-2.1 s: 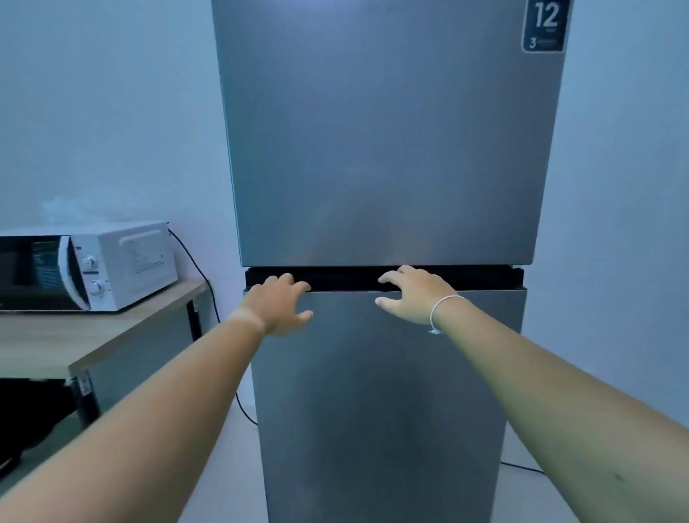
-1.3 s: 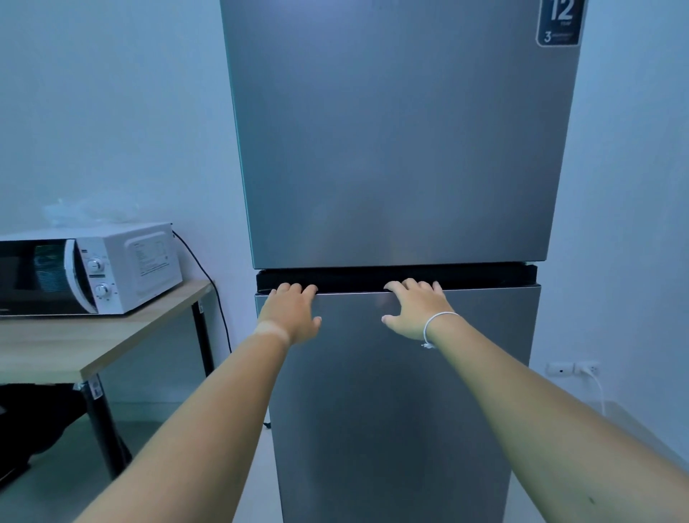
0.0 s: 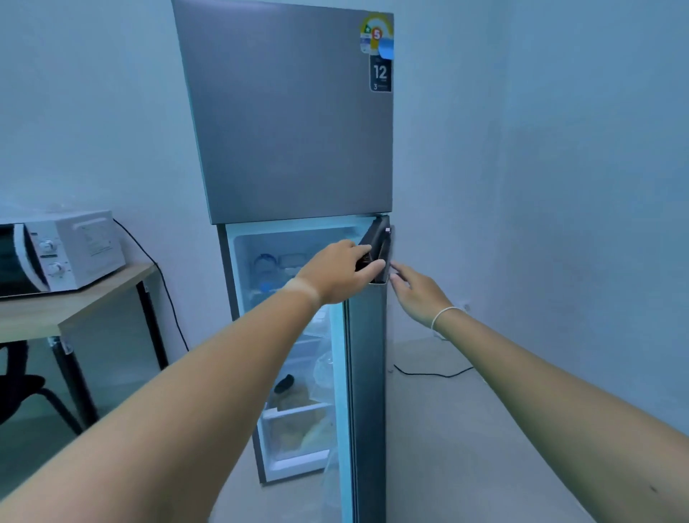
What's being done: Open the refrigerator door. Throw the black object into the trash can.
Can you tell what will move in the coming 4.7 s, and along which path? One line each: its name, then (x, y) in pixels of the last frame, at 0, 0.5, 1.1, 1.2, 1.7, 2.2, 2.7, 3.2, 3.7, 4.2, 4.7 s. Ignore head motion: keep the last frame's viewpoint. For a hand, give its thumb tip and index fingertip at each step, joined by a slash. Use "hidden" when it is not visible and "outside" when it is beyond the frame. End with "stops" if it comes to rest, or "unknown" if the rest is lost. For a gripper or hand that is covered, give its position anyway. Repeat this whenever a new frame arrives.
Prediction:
gray lower refrigerator door: (366, 383) (438, 390) (449, 376) (448, 377) (445, 377) (451, 356) (446, 354) (470, 358) (475, 359) (420, 421) (420, 421)
left hand: (379, 261)/(363, 262) (468, 262)/(467, 248) (439, 308)/(432, 287) (430, 312)/(424, 293) (388, 331)/(386, 317) (318, 307)/(316, 296) (291, 291)/(289, 282) (286, 291)/(285, 282) (292, 301)/(289, 292) (290, 326)/(287, 316) (282, 347)/(277, 341)
right hand: (392, 274)/(390, 262) (477, 292)/(493, 270) (531, 288)/(546, 270) (533, 289)/(549, 271) (428, 305)/(422, 280) (375, 291)/(374, 275) (365, 279)/(364, 270) (394, 291)/(380, 275) (395, 291)/(385, 272) (362, 296)/(359, 277) (319, 346)/(323, 329)

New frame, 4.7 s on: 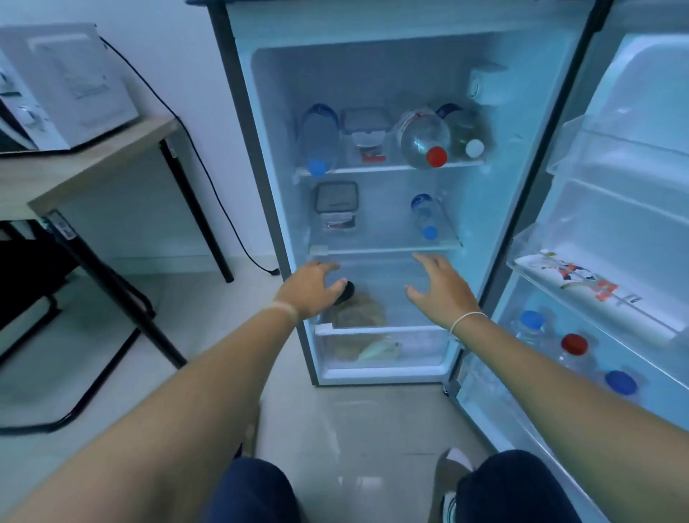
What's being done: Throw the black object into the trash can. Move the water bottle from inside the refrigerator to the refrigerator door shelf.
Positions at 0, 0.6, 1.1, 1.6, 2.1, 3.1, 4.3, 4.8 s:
black oblong object: (343, 292) (339, 286) (342, 290) (346, 301) (324, 325) hidden hidden hidden
left hand: (343, 280)/(336, 264) (336, 296)/(335, 292) (340, 297)/(338, 295) (340, 306)/(342, 301) (309, 335)/(316, 324) (141, 443)/(144, 433) (325, 249)/(317, 238) (346, 221)/(338, 206)
right hand: (407, 286)/(414, 253) (368, 300)/(373, 292) (358, 284)/(359, 277) (358, 291)/(358, 295) (339, 312)/(346, 310) (200, 411)/(206, 403) (395, 247)/(399, 235) (419, 226)/(422, 210)

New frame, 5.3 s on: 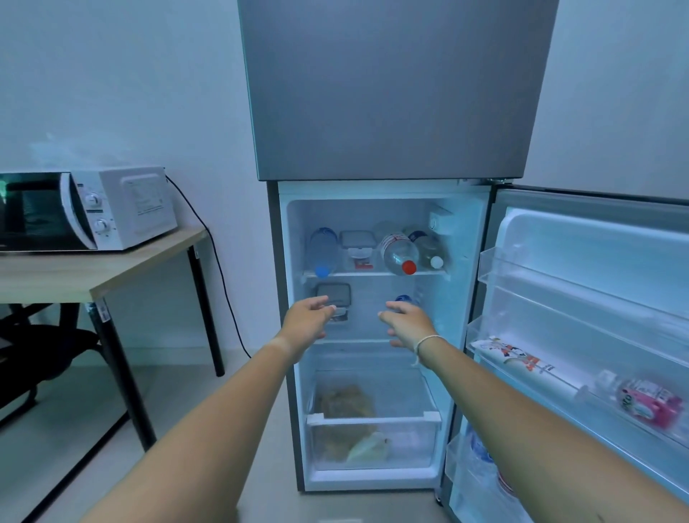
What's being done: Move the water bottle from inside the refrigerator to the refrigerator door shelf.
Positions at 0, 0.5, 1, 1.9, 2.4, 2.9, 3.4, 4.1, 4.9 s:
small water bottle with blue cap and label: (405, 300) (405, 300) (405, 300) (405, 300) (401, 307) (403, 314) (403, 337) (464, 406) outside
left hand: (333, 307)/(326, 298) (333, 318)/(327, 309) (357, 341)/(350, 331) (306, 313)/(310, 310) (302, 299)/(298, 304) (302, 293)/(295, 305) (304, 302)/(301, 307) (409, 343)/(414, 334) (538, 390)/(561, 364)
right hand: (382, 313)/(384, 303) (387, 326)/(390, 317) (411, 356)/(413, 346) (382, 334)/(390, 328) (392, 322)/(408, 310) (396, 332)/(415, 322) (412, 359)/(412, 351) (480, 403)/(490, 403) (628, 522)/outside

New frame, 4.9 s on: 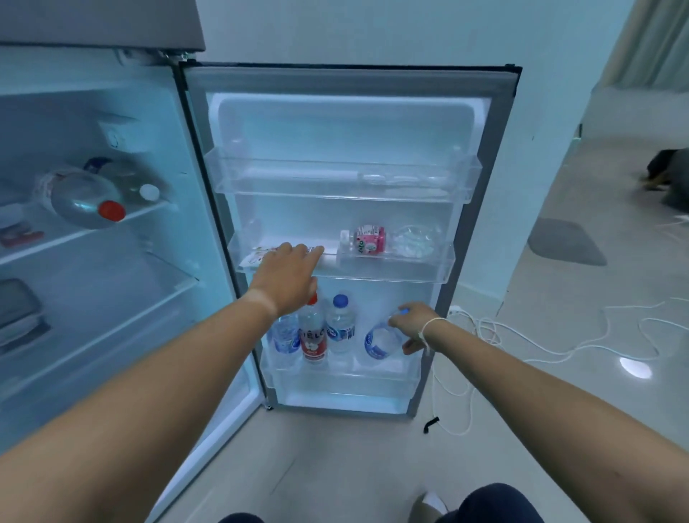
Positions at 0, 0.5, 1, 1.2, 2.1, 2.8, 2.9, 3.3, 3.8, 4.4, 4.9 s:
small water bottle with blue cap and label: (384, 339) (369, 343) stops
small pink-labeled bottle with white cap: (365, 239) (365, 239) (365, 239) (365, 239) (361, 244) (381, 230) (389, 228) (399, 308) (401, 332) (394, 335) (396, 339)
left hand: (313, 272)/(318, 242) (305, 256)/(322, 241) (309, 258)/(322, 243) (307, 263)/(323, 245) (299, 253)/(303, 243) stops
right hand: (388, 322)/(400, 308) (373, 314)/(373, 309) (374, 318)/(371, 294) (366, 314)/(360, 310) (369, 250)/(367, 226) (373, 246)/(378, 208) (379, 245)/(386, 207) (391, 329)/(388, 289) (389, 346)/(399, 322) (390, 347)/(397, 329) (389, 343)/(397, 331)

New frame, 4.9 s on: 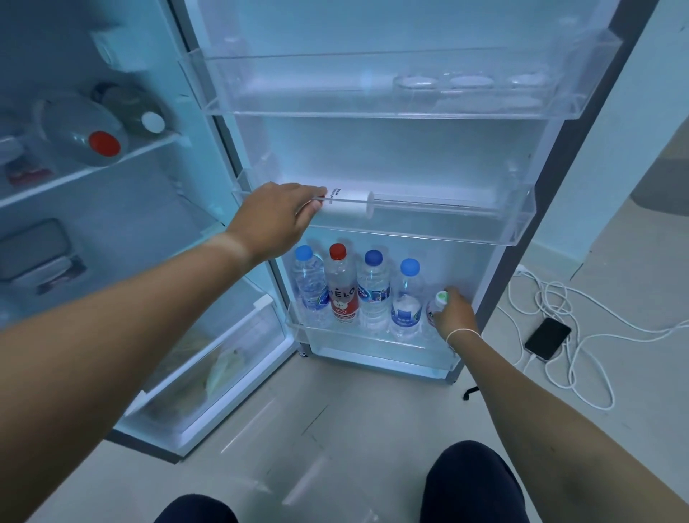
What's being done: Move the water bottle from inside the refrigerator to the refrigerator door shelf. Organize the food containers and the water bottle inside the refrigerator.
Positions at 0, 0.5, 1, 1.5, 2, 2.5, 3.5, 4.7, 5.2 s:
clear lidded food container with red label: (15, 151) (15, 151) (15, 151) (15, 151) (15, 151) (1, 150) (13, 153) (25, 184) (19, 233)
left hand: (317, 199)/(323, 185) (295, 220)/(292, 178) (65, 237)/(52, 191) outside outside outside outside outside outside
right hand: (430, 311)/(441, 296) (389, 295)/(390, 272) (214, 262)/(224, 224) (77, 222)/(85, 185) (22, 181)/(40, 156) outside outside (23, 222)/(9, 190) (8, 200)/(26, 225)

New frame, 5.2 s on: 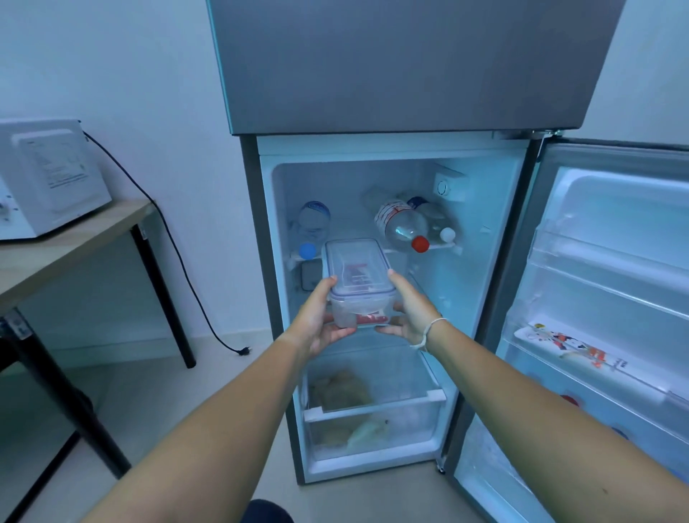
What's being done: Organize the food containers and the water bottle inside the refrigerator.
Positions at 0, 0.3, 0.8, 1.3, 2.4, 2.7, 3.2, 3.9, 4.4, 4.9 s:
clear lidded food container with red label: (358, 281) (355, 304) (346, 291) (335, 281) (369, 278) (366, 279) (363, 277) (368, 274) stops
clear water bottle with light blue cap: (312, 228) (312, 228) (312, 228) (312, 228) (312, 228) (312, 228) (312, 228) (312, 228) (312, 228) (345, 220)
left hand: (339, 279)/(352, 289) (336, 300)/(349, 313) (330, 291)/(341, 302) (318, 277)/(331, 284) (339, 297)/(336, 280) (336, 301)/(333, 283) (337, 302)/(331, 283) (346, 296)/(337, 278) (348, 272)/(336, 285) (347, 254)/(333, 225)
right hand: (385, 271)/(376, 283) (378, 295)/(370, 309) (366, 295)/(363, 301) (351, 280)/(347, 285) (382, 284)/(380, 289) (380, 284)/(378, 290) (380, 277)/(378, 283) (385, 275)/(394, 278) (392, 273)/(400, 270) (411, 242)/(426, 219)

